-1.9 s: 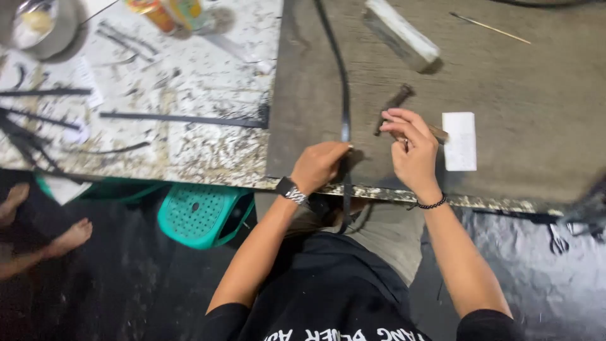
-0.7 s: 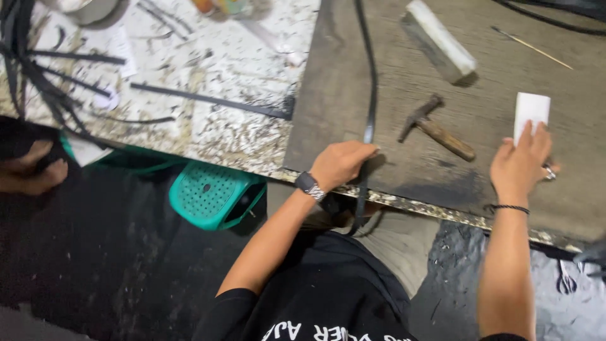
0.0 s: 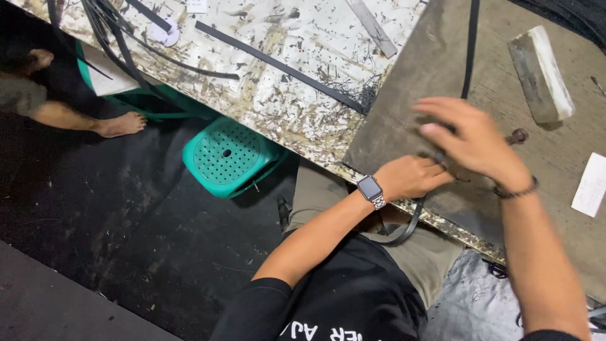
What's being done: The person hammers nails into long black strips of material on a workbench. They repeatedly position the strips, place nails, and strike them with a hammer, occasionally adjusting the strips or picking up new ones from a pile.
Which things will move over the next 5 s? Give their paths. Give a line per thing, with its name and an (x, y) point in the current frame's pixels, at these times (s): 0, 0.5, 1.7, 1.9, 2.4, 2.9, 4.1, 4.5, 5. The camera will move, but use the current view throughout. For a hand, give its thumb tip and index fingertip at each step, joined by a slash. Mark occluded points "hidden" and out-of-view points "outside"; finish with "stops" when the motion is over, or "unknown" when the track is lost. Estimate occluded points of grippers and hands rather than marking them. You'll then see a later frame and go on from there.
long black strap: (468, 81) (468, 80) (468, 112) (475, 112) (477, 113) (458, 133) (462, 136) (463, 133) (466, 134)
thin nail-like metal punch: (458, 179) (463, 179) (448, 175) (450, 177) (448, 175) (437, 169) (443, 169) (441, 170) (443, 161)
right hand: (425, 126)/(413, 109) (371, 89)/(379, 86) outside/(595, 67) (578, 60)/(572, 45) (598, 45)/(595, 28) (526, 181)/(536, 177) (516, 193)/(529, 187) stops

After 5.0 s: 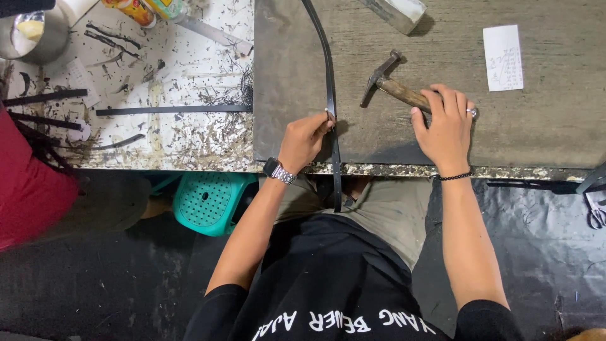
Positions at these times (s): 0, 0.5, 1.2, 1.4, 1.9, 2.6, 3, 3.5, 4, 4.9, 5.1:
wooden-handled hammer: (395, 88) (395, 88) (403, 85) (407, 114) (389, 130) (413, 102) (385, 83) (395, 94) (395, 94) (399, 89) (418, 112)
thin nail-like metal punch: (328, 114) (329, 116) (338, 118) (338, 120) (339, 120) (340, 120) (337, 122) (297, 90) (320, 105) (334, 111) (335, 111)
left hand: (329, 122)/(332, 121) (324, 125)/(333, 120) (327, 125)/(337, 122) (328, 125)/(338, 122) (328, 125)/(336, 122) (329, 126)/(337, 123) (339, 130)/(337, 125) (297, 86)/(302, 94) (323, 103)/(325, 107) (326, 115)/(334, 114) (327, 116)/(335, 114)
right hand: (415, 106)/(423, 96) (415, 105)/(422, 95) (408, 111)/(413, 132) (414, 152)/(423, 165) (391, 164)/(413, 175) (407, 137)/(426, 150) (367, 118)/(379, 96) (335, 148)/(336, 115) (335, 147)/(337, 118) (403, 105)/(410, 108) (406, 136)/(409, 136)

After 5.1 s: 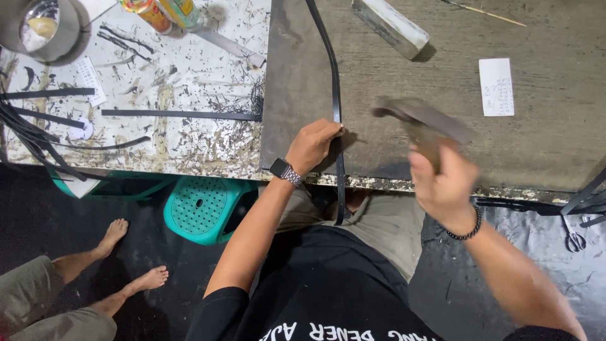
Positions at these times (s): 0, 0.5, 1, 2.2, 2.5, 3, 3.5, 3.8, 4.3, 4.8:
wooden-handled hammer: (423, 133) (406, 109) (405, 110) (405, 110) (405, 110) (405, 104) (386, 110) (392, 89) (399, 99) (399, 99)
long black strap: (336, 95) (336, 96) (330, 93) (330, 86) (330, 84) (329, 83) (327, 83) (328, 81) (320, 83) (322, 85)
thin nail-like metal punch: (341, 127) (342, 127) (325, 114) (325, 109) (329, 111) (335, 113) (336, 115) (336, 114) (301, 84) (317, 99)
left hand: (334, 131)/(341, 130) (332, 132)/(341, 130) (316, 104)/(324, 111) (327, 111)/(330, 112) (328, 118)/(334, 114) (328, 121)/(336, 117) (328, 121)/(337, 116) (328, 122)/(337, 116) (296, 80)/(304, 85) (318, 100)/(322, 106)
right hand: (412, 155)/(414, 155) (398, 126)/(419, 130) (333, 160)/(340, 122) (333, 158)/(338, 125) (336, 150)/(345, 119) (397, 123)/(405, 133) (376, 129)/(389, 130) (385, 110)/(404, 85) (329, 145)/(336, 107) (330, 143)/(333, 115)

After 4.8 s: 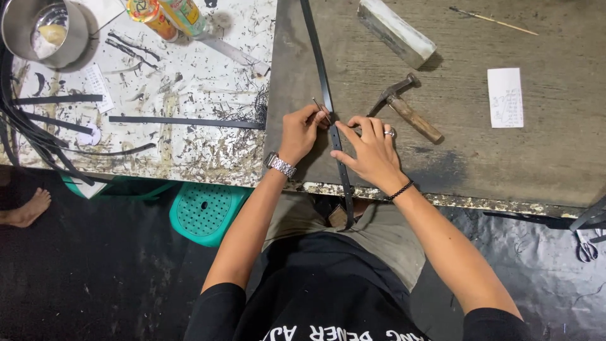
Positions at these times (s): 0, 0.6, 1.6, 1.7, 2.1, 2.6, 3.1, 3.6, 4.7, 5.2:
wooden-handled hammer: (405, 110) (405, 110) (406, 106) (391, 117) (384, 114) (401, 97) (409, 108) stops
long black strap: (327, 95) (327, 95) (327, 89) (327, 87) (326, 92) (324, 90) (321, 83) (330, 103) (495, 273) (518, 190)
thin nail-like metal punch: (321, 109) (322, 109) (335, 111) (336, 110) (336, 111) (337, 111) (292, 87) (303, 129) (295, 138) (295, 138)
left hand: (322, 110)/(326, 116) (325, 110)/(326, 114) (327, 120)/(336, 116) (328, 119)/(336, 115) (329, 119)/(335, 117) (334, 121)/(336, 116) (285, 87)/(297, 90) (304, 134)/(296, 127) (385, 281)/(375, 286) (269, 150)/(262, 171)
right hand: (333, 153)/(338, 125) (333, 151)/(338, 125) (399, 127)/(414, 125) (393, 134)/(405, 133) (372, 144)/(390, 144) (398, 125)/(416, 109) (340, 157)/(339, 138) (344, 152)/(350, 147) outside/(587, 266) unknown

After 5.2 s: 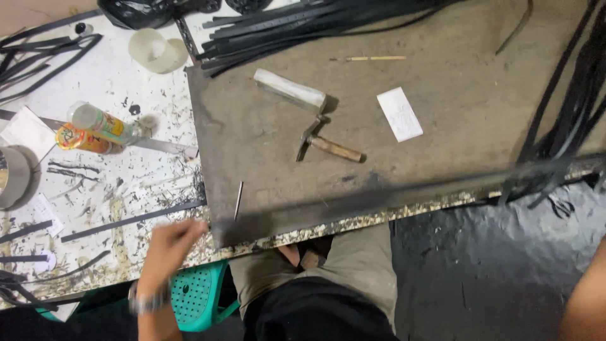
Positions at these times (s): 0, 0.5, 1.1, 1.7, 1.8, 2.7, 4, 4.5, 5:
long black strap: (417, 194) (366, 79) outside outside outside outside hidden hidden hidden
thin nail-like metal punch: (238, 201) (238, 201) (238, 201) (238, 201) (238, 201) (238, 201) hidden (238, 186) (253, 180)
left hand: (205, 225)/(207, 245) (218, 73)/(204, 48) (220, 116)/(216, 109) (219, 116)/(214, 108) (218, 116)/(213, 108) (220, 116)/(215, 108) (220, 158)/(216, 154) (235, 191)/(228, 190) (251, 185)/(243, 186)

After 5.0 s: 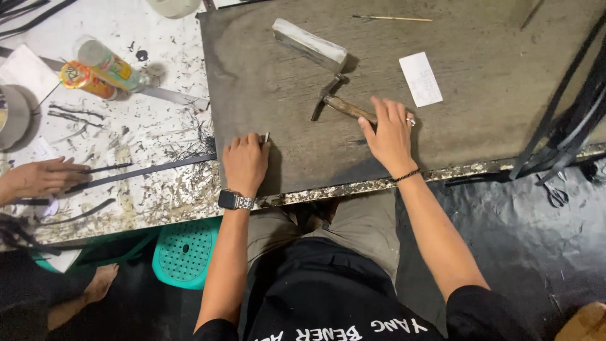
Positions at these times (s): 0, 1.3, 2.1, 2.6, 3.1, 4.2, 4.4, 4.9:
thin nail-like metal punch: (266, 138) hidden hidden hidden hidden (237, 146) (240, 145) (220, 147)
white paper note: (420, 80) (425, 98) hidden hidden (227, 168) (337, 112) (327, 87) (290, 82)
left hand: (264, 143)/(256, 143) (189, 176)/(207, 167) (162, 221)/(175, 211) (188, 212)/(198, 200) (194, 206)/(201, 200) (234, 149)/(239, 151) (237, 148)/(240, 149) (216, 151)/(225, 153)
right hand: (362, 117)/(373, 103) (438, 106)/(437, 105) (302, 122)/(309, 123) (237, 152)/(242, 154) (250, 167)/(250, 169) (350, 127)/(347, 123) (344, 95)/(340, 91) (306, 94)/(303, 92)

